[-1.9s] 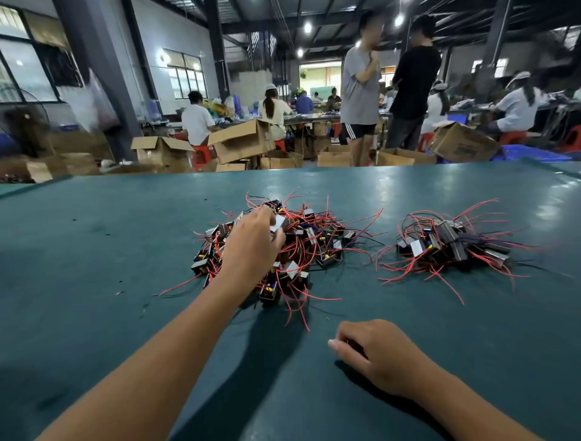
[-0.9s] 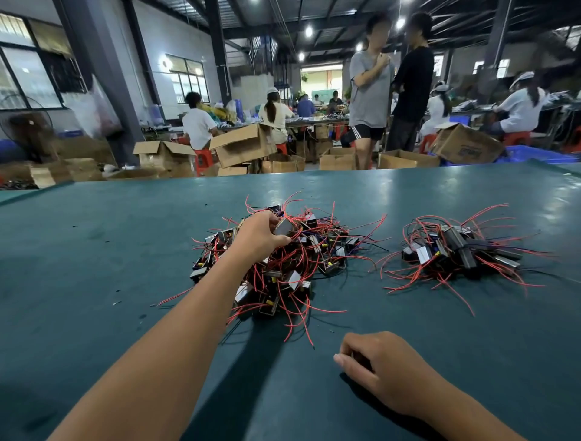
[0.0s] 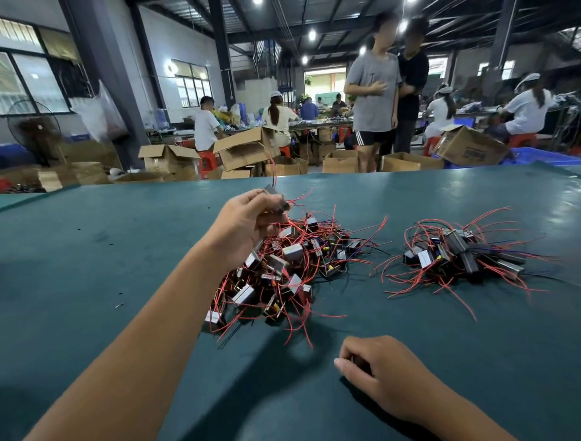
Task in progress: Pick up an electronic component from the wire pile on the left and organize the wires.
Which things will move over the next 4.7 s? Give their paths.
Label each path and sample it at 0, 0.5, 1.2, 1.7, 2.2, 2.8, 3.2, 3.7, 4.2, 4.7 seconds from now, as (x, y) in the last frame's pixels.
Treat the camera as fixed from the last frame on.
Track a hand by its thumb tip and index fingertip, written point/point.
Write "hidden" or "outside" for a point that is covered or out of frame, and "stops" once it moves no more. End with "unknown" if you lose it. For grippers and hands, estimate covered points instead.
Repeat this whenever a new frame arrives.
black electronic module with red and black wires: (275, 200) (318, 310) (343, 345) (348, 352) (345, 355) (324, 397) stops
black electronic module with red and black wires: hidden hidden hidden hidden hidden hidden hidden hidden (228, 274) (340, 331)
left hand: (281, 198)/(281, 199) (326, 327)/(321, 298) (328, 360)/(335, 332) (339, 361)/(340, 336) (321, 357)/(323, 332) (216, 283)/(217, 286) (203, 336)/(205, 310) (225, 329)/(217, 316) (242, 281)/(225, 280) (324, 329)/(334, 318)
right hand: (334, 361)/(347, 371) (350, 335)/(340, 338) (343, 343)/(346, 349) (341, 351)/(340, 354) (346, 355)/(344, 358) (322, 379)/(330, 381) (326, 374)/(334, 380) (327, 372)/(334, 379) (327, 369)/(333, 377) (341, 322)/(334, 327)

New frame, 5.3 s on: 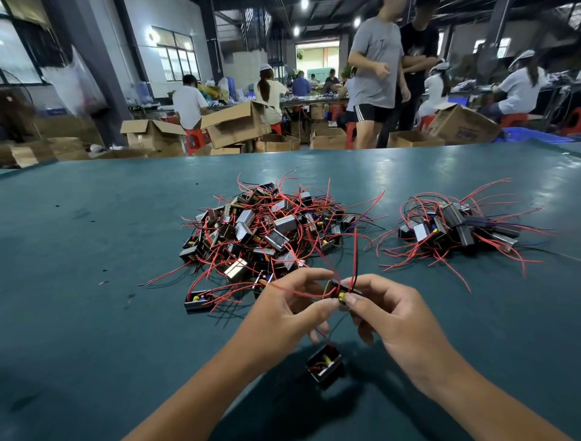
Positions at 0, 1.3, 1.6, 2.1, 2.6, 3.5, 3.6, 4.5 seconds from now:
black electronic module with red and black wires: (325, 366) (325, 366) (325, 366) (325, 366) (328, 363) (317, 355) (316, 353) (298, 360)
black electronic module with red and black wires: (340, 293) (332, 301) (343, 294) (357, 289) (369, 308) (376, 339) (375, 338) (378, 319)
left hand: (335, 302)/(336, 277) (326, 301)/(331, 292) (343, 311)/(340, 282) (324, 303)/(328, 280) (333, 375)/(303, 353) (299, 360)/(331, 351) (308, 361)/(333, 347) (323, 352)/(317, 335)
right hand: (345, 297)/(337, 290) (348, 291)/(338, 291) (359, 287)/(345, 290) (359, 285)/(344, 275) (365, 307)/(359, 303) (385, 298)/(370, 290) (373, 318)/(358, 318) (374, 318)/(357, 299)

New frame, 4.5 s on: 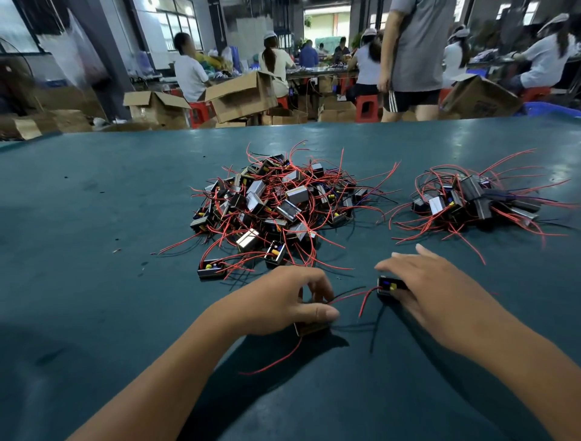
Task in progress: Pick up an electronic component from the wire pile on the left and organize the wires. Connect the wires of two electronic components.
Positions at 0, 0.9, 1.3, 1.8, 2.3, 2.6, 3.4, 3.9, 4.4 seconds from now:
black electronic module with red and black wires: (311, 324) (312, 323) (311, 320) (294, 310) (284, 312) (278, 313) (279, 315) hidden hidden
left hand: (336, 317)/(330, 301) (320, 303)/(320, 305) (320, 301)/(328, 301) (301, 295)/(311, 301) (289, 296)/(300, 306) (282, 297)/(294, 306) (312, 294)/(315, 294) (356, 296)/(357, 297) (344, 293)/(352, 299)
right hand: (388, 287)/(371, 268) (345, 323)/(331, 316) (336, 360)/(313, 342) (390, 289)/(379, 265) (388, 288)/(381, 279) (388, 287)/(388, 277) (388, 289)/(378, 276) (383, 294)/(371, 277) (369, 304)/(368, 285)

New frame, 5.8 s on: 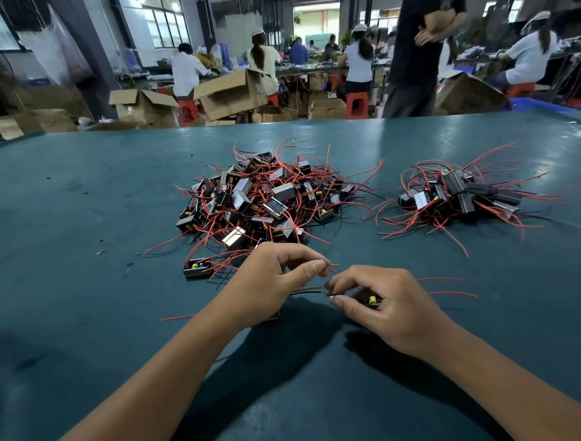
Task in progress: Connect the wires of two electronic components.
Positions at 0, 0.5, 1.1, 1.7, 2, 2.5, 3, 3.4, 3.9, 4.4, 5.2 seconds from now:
black electronic module with red and black wires: (271, 316) (271, 316) (271, 316) (271, 316) (271, 316) (262, 312) (262, 313) (269, 314) (277, 315) (286, 315) (293, 315)
black electronic module with red and black wires: (369, 298) (373, 294) (377, 291) (376, 289) (376, 289) (376, 287) (372, 291) hidden hidden hidden hidden
left hand: (320, 262)/(326, 267) (315, 264)/(312, 268) (330, 281)/(325, 275) (327, 271)/(321, 275) (290, 252)/(287, 253) (291, 292)/(297, 296) (288, 287)/(296, 290) (317, 296)/(313, 293) (319, 281)/(312, 288) (317, 273)/(314, 282) (326, 278)/(321, 286)
right hand: (334, 298)/(335, 296) (337, 289)/(344, 293) (339, 284)/(345, 287) (337, 279)/(338, 282) (345, 270)/(345, 276) (345, 274)/(344, 279) (338, 281)/(338, 285) (344, 277)/(343, 281) (350, 267)/(348, 270) (350, 264)/(349, 267) (338, 275)/(337, 278)

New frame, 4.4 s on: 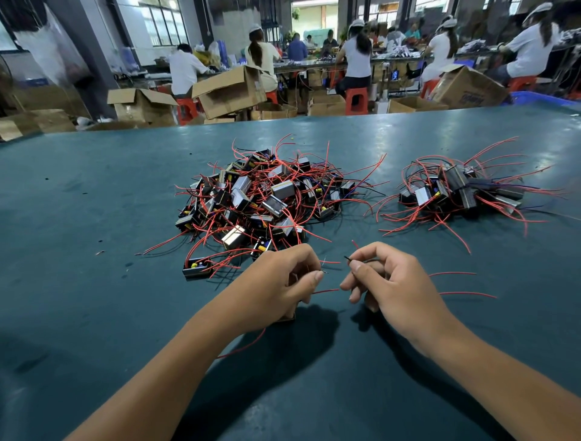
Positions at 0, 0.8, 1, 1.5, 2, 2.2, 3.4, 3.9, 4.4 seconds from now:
left hand: (318, 272)/(315, 281) (327, 277)/(322, 285) (328, 277)/(323, 286) (332, 280)/(325, 287) (333, 271)/(330, 277) (335, 270)/(328, 280) (315, 281)/(326, 272) (327, 289)/(325, 283) (326, 290)/(324, 287)
right hand: (352, 262)/(350, 265) (339, 273)/(338, 276) (337, 271)/(338, 277) (333, 271)/(336, 276) (331, 275)/(338, 283) (330, 278)/(335, 285) (333, 284)/(338, 290) (331, 293)/(336, 299) (329, 294)/(332, 298)

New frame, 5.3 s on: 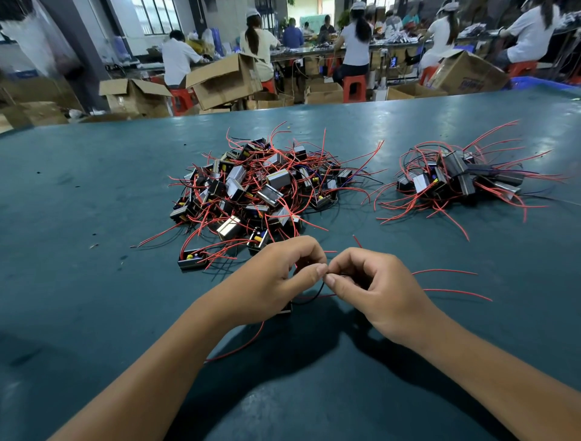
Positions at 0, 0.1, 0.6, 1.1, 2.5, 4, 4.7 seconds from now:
left hand: (323, 265)/(321, 273) (323, 264)/(320, 273) (319, 266)/(317, 286) (310, 277)/(322, 279) (321, 272)/(321, 271) (323, 271)/(320, 268) (325, 267)/(316, 278)

